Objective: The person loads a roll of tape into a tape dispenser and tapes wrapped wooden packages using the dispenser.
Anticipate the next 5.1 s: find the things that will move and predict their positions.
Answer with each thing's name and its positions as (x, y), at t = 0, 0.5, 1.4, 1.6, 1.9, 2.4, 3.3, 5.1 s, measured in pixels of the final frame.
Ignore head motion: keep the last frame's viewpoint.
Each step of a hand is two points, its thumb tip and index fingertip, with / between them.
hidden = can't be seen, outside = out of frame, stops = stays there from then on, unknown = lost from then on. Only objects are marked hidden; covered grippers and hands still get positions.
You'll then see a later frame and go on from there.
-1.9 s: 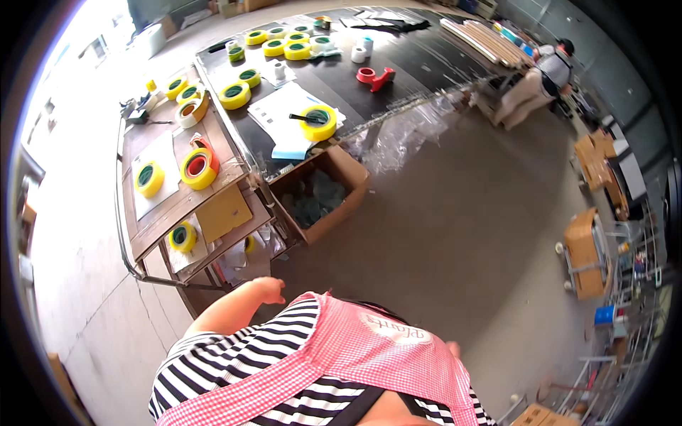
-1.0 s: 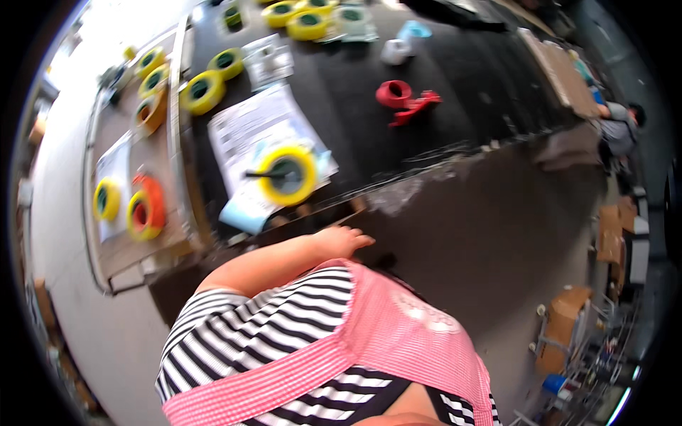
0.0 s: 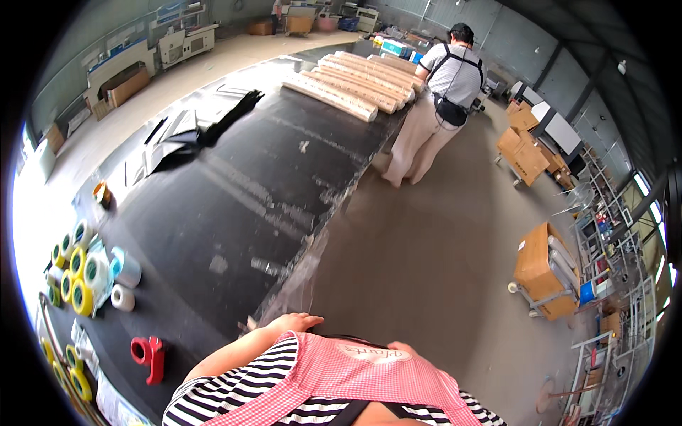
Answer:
red tape dispenser: (149, 357) (149, 357) (149, 357) (149, 357) (149, 357) (149, 357) (149, 357) (283, 229)
plastic-wrapped wooden package: (329, 96) (329, 96) (328, 100) (323, 104) (319, 103) (342, 110) (333, 115) (336, 123)
left hand: (317, 338)/(321, 318) (348, 252)/(357, 235) (327, 195)/(322, 187) (329, 182)/(327, 174) (328, 181)/(323, 172) (341, 169)/(338, 160) (345, 186)/(337, 179) (298, 222)/(295, 218)
right hand: (384, 353)/(386, 349) (421, 329)/(423, 333) (361, 121)/(371, 105) (354, 121)/(361, 117) (351, 128)/(358, 114) (378, 141)/(380, 121) (382, 141)/(375, 128) (300, 214)/(297, 212)

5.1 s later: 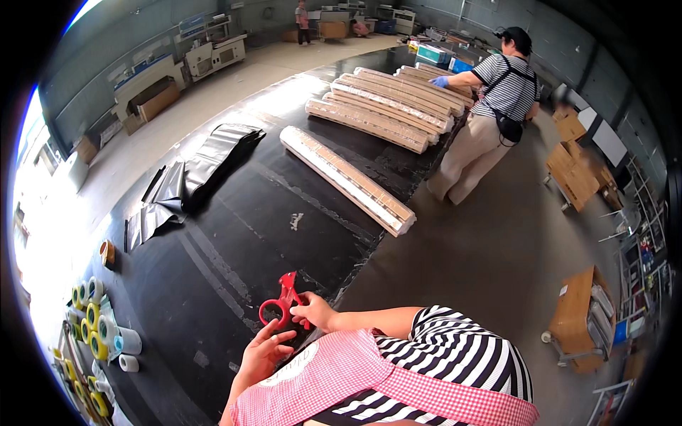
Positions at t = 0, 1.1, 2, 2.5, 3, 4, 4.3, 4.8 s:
red tape dispenser: (285, 305) (295, 297) (297, 295) (295, 295) (295, 295) (302, 291) (259, 302) (187, 340)
left hand: (275, 338)/(278, 324) (208, 364)/(189, 362) (211, 367)/(193, 364) (209, 368)/(192, 363) (203, 357)/(186, 350) (209, 366)/(188, 361) (222, 364)/(198, 362) (162, 388)/(159, 381)
right hand: (290, 310)/(290, 302) (301, 297)/(303, 295) (301, 298)/(306, 293) (300, 298)/(305, 294) (300, 298)/(304, 293) (308, 298)/(309, 294) (277, 301)/(277, 297) (211, 324)/(211, 321)

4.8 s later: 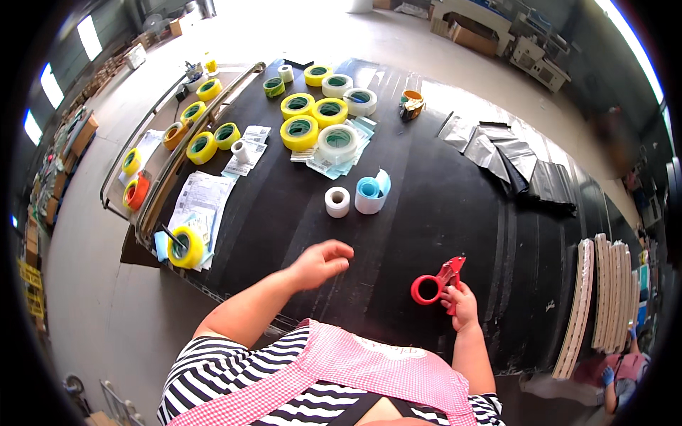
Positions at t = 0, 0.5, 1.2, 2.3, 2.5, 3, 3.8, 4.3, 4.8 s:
red tape dispenser: (442, 283) (447, 289) (456, 297) (446, 292) (446, 293) (481, 289) (491, 340) (492, 371) (499, 381)
clear tape roll: (360, 101) (360, 101) (360, 101) (358, 102) (370, 95) (431, 217) (478, 334) (494, 355) (493, 376)
left hand: (346, 265)/(350, 255) (364, 117)/(365, 111) (355, 97)/(355, 97) (353, 112)/(359, 106) (368, 106)/(370, 98) (421, 214)/(432, 210) (472, 337)/(466, 334) (494, 352)/(484, 352) (521, 345)/(513, 348)
right hand: (452, 286)/(449, 280) (453, 297)/(452, 292) (460, 303)/(461, 295) (452, 300)/(452, 294) (452, 303)/(451, 296) (478, 299)/(486, 291) (471, 349)/(497, 333) (482, 377)/(512, 367) (485, 393)/(520, 369)

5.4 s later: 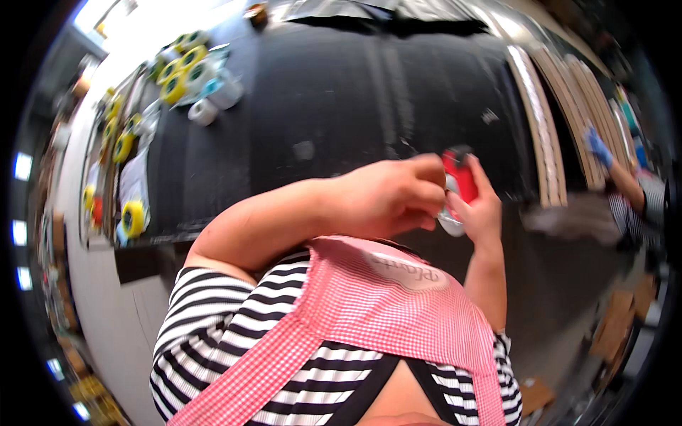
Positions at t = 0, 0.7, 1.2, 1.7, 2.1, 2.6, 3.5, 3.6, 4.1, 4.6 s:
red tape dispenser: (459, 183) (409, 188) (348, 219) (374, 245) (446, 273) (518, 265) (569, 274) (576, 269) (575, 248) (571, 238)
clear tape roll: (452, 211) (398, 209) (332, 238) (359, 264) (438, 252) (508, 259) (578, 264) (583, 258) (580, 236) (573, 226)
plastic-wrapped wooden package: (539, 124) (539, 124) (539, 124) (539, 124) (539, 124) (539, 124) (546, 152) (547, 155) (576, 167) (576, 167)
left hand: (423, 226)/(426, 219) (190, 261)/(190, 263) (196, 247)/(197, 245) (273, 246)/(277, 242) (428, 268)/(465, 244) (514, 275)/(522, 257) (523, 182)/(551, 186) (521, 189)/(552, 190) (556, 246)/(560, 233) (550, 233)/(545, 231)
right hand: (455, 192)/(474, 155) (407, 198)/(416, 157) (337, 233)/(365, 191) (363, 270)/(393, 240) (449, 283)/(457, 263) (527, 277)/(519, 268) (585, 282)/(579, 270) (593, 276)/(588, 264) (594, 251)/(584, 239) (589, 240)/(578, 229)

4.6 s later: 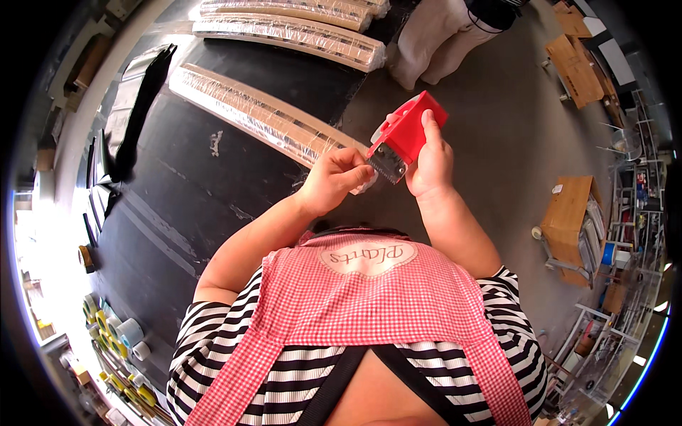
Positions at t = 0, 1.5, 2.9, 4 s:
red tape dispenser: (406, 136) (430, 107) (424, 162) (441, 196)
clear tape roll: (393, 121) (455, 90) (441, 144) (463, 175)
plastic-wrapped wooden package: (271, 122) (289, 108) (301, 123) (148, 72)
left hand: (369, 169)/(361, 176) (346, 152)/(358, 111) (387, 174)/(414, 140) unknown
right hand: (433, 110)/(407, 111) (510, 98)/(447, 68) (445, 140)/(436, 139) (459, 185)/(455, 171)

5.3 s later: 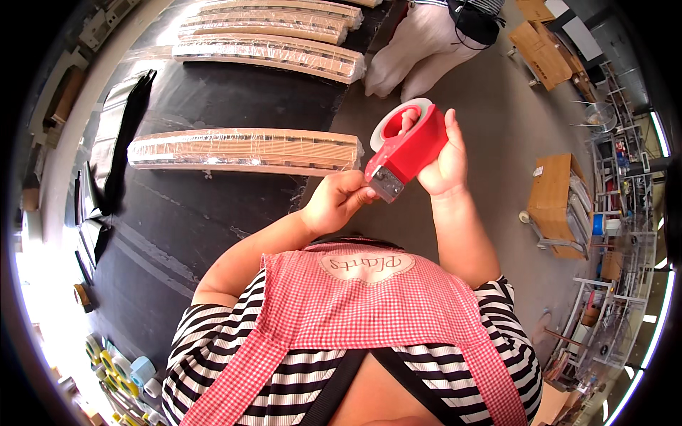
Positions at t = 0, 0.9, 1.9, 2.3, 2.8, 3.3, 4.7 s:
red tape dispenser: (408, 151) (364, 99) (391, 106) (400, 140) (428, 207) (423, 205) (430, 130)
clear tape roll: (403, 125) hidden (402, 80) (409, 124) (438, 187) (433, 185) (426, 108)
plastic-wrapped wooden package: (245, 150) (266, 138) (314, 133) (345, 126) (291, 133) (214, 129) (214, 129)
plastic-wrapped wooden package: (269, 54) (269, 54) (269, 54) (269, 54) (269, 54) (271, 54) (290, 112)
left hand: (373, 194)/(372, 195) (309, 174)/(322, 129) (333, 183)/(345, 142) (343, 191)/(348, 137) (354, 194)/(351, 187) (283, 94)/(296, 63) (396, 159)/(393, 153)
right hand: (452, 109)/(421, 106) (392, 73)/(359, 78) (407, 77)/(384, 81) (400, 133)/(402, 123) (434, 188)/(430, 187) (418, 196)/(421, 188) (465, 101)/(446, 97)

